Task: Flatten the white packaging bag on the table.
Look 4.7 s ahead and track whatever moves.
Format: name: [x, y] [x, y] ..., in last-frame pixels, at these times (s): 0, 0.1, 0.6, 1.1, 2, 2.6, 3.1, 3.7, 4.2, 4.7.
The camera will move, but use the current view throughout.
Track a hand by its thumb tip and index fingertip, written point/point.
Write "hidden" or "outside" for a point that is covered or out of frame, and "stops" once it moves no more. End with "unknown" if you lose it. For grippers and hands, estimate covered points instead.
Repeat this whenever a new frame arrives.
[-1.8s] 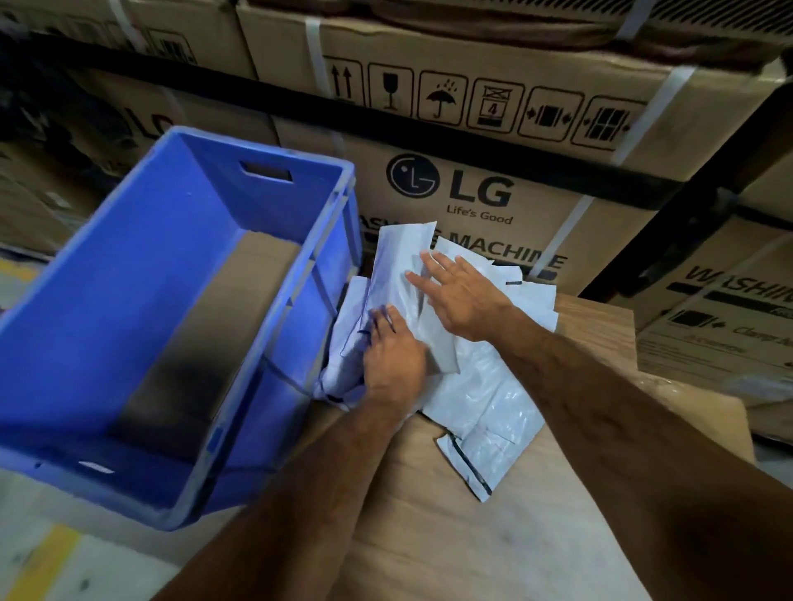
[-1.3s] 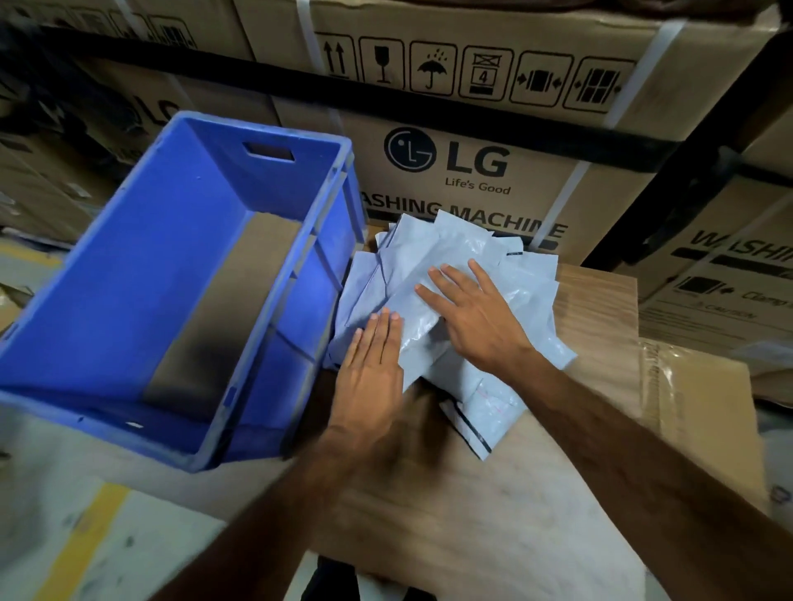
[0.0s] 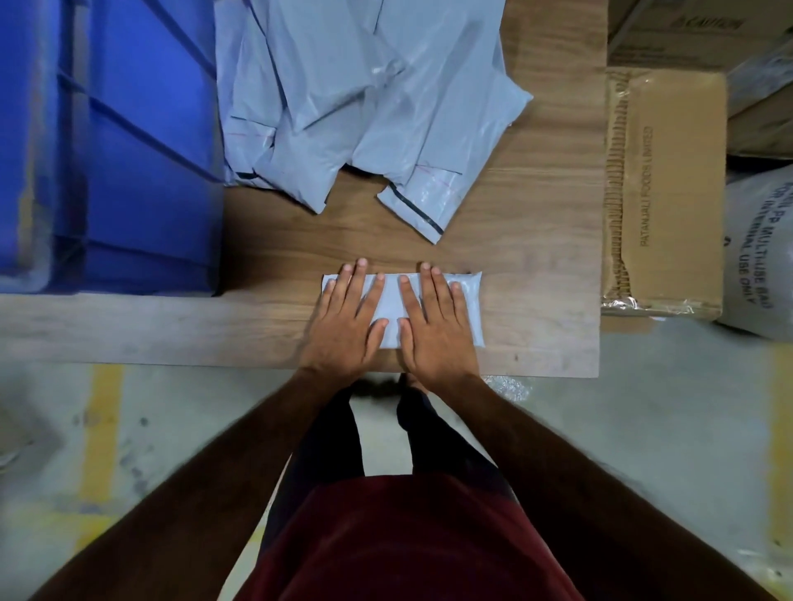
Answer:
left hand: [379, 320]/[374, 276] [378, 317]/[373, 275] [400, 318]/[395, 275] [432, 318]/[430, 273] [382, 318]/[370, 275] [392, 325]/[389, 280] [388, 350]/[385, 297] [316, 340]/[378, 287] [344, 309]/[378, 256] [366, 317]/[362, 274]
right hand: [406, 319]/[411, 277] [405, 317]/[410, 275] [429, 314]/[434, 271] [458, 311]/[468, 270] [416, 316]/[418, 275] [429, 312]/[437, 272] [427, 338]/[437, 290] [442, 343]/[419, 289] [445, 307]/[424, 257] [398, 309]/[403, 269]

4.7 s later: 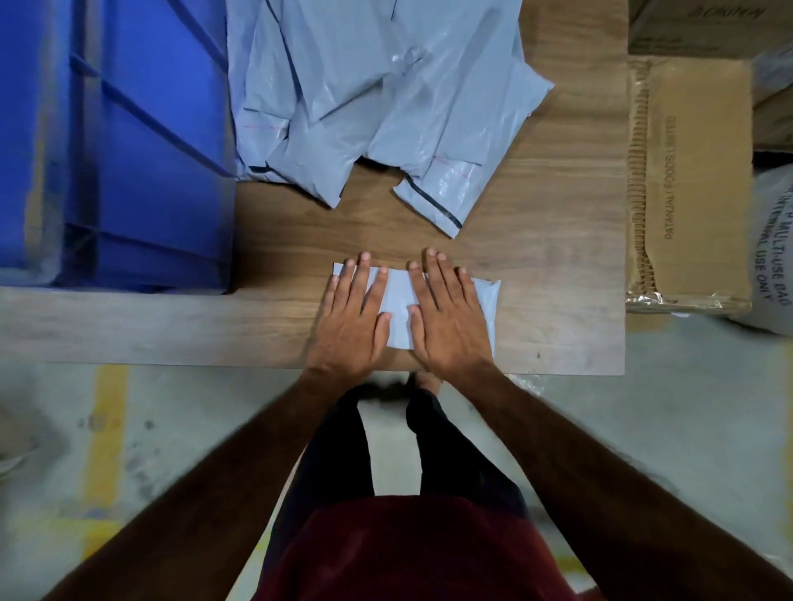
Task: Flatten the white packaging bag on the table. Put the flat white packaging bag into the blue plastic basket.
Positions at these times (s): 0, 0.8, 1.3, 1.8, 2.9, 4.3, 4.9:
white packaging bag with black strip: [413, 310] [418, 311] [418, 313] [421, 313] [413, 309] [57, 41] outside
left hand: [382, 315]/[377, 270] [425, 311]/[418, 268] [449, 311]/[449, 268] [415, 309]/[406, 265] [387, 325]/[387, 288] [18, 145]/[81, 26] outside
right hand: [416, 306]/[421, 264] [451, 310]/[458, 269] [479, 308]/[490, 267] [441, 312]/[445, 271] [434, 351]/[432, 295] [285, 155]/[198, 28] outside

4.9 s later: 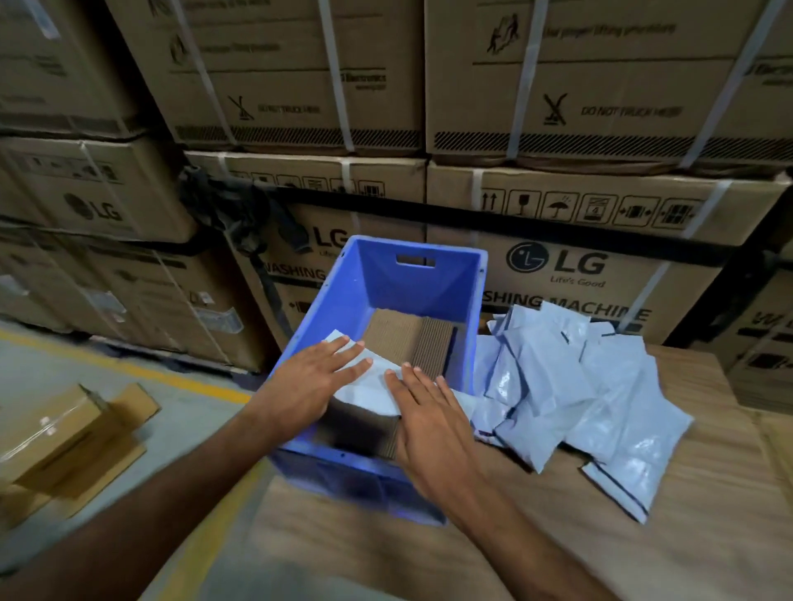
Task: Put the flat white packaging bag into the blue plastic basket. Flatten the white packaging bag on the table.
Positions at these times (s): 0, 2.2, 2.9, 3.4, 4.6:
white packaging bag with black strip: [387, 384] [322, 405] stops
left hand: [311, 380]/[355, 364] [327, 399]/[342, 391] [388, 327]/[405, 306] [494, 354]/[498, 314] [516, 353]/[560, 332]
right hand: [412, 425]/[393, 383] [294, 430]/[328, 417] [396, 372]/[421, 336] [539, 401]/[553, 361] [583, 420]/[578, 391]

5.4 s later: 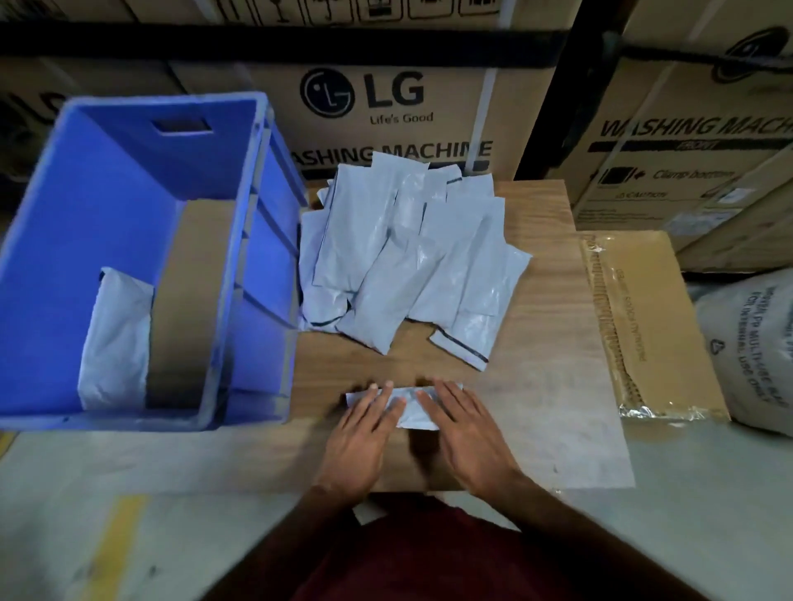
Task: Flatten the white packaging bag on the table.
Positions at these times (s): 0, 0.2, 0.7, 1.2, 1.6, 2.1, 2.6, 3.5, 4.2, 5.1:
small white packaging bag: [405, 406] [410, 424] [409, 427] [409, 430] [410, 429] [412, 433] [410, 433] [408, 435] [406, 430] [409, 419]
left hand: [373, 436]/[397, 400] [396, 464]/[394, 424] [400, 430]/[389, 395] [416, 439]/[408, 399] [422, 439]/[413, 399] [431, 442]/[422, 401] [402, 445]/[389, 405] [413, 462]/[410, 414] [378, 450]/[389, 409] [390, 440]/[382, 399]
right hand: [448, 433]/[425, 392] [437, 459]/[429, 414] [422, 432]/[421, 393] [445, 434]/[443, 395] [449, 435]/[450, 394] [459, 436]/[461, 396] [428, 443]/[428, 401] [445, 445]/[448, 403] [430, 464]/[425, 410] [420, 439]/[412, 400]

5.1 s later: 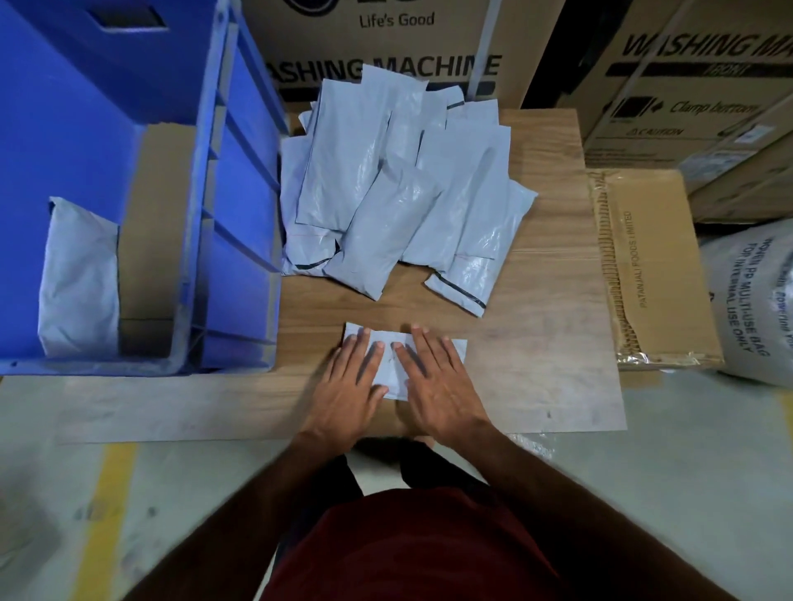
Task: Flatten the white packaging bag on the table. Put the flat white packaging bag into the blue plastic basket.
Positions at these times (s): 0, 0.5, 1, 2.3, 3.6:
small white packaging bag: [403, 363] [398, 363] [401, 367] [399, 371] [324, 213]
left hand: [382, 385]/[373, 344] [384, 386]/[367, 350] [409, 386]/[410, 343] [366, 379]/[362, 337] [257, 243]/[306, 193]
right hand: [413, 383]/[405, 345] [412, 376]/[407, 337] [443, 375]/[449, 335] [390, 387]/[386, 344] [392, 266]/[367, 198]

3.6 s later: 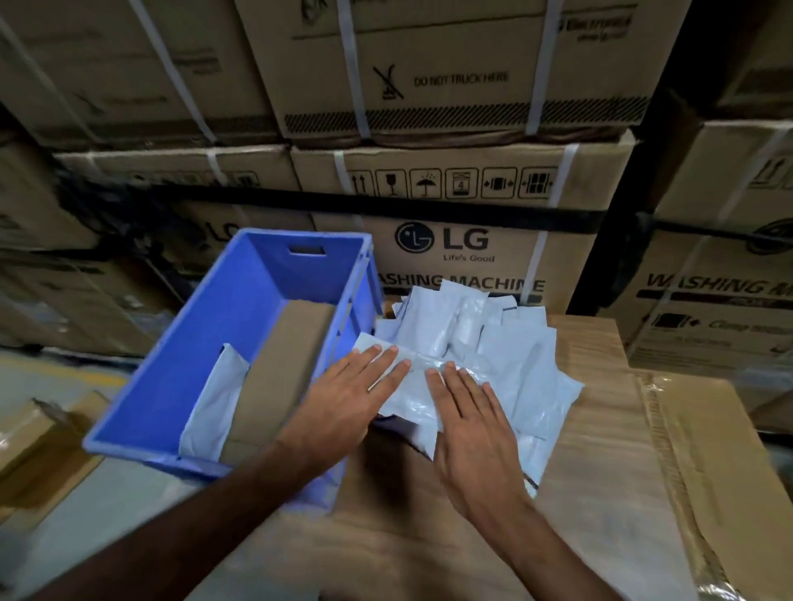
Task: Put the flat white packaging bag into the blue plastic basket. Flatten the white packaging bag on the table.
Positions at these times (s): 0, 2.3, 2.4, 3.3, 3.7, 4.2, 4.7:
small white packaging bag: [409, 385] [225, 400] [221, 395] [215, 411] stops
puffy white packaging bag: [444, 396] [444, 396] [444, 396] [444, 396] [444, 396] [443, 391] [440, 433]
left hand: [361, 398]/[397, 369] [213, 396]/[240, 393] [215, 394]/[242, 389] [307, 331]/[326, 298] [413, 375]/[411, 335] [451, 450]/[423, 406] [417, 465]/[414, 436]

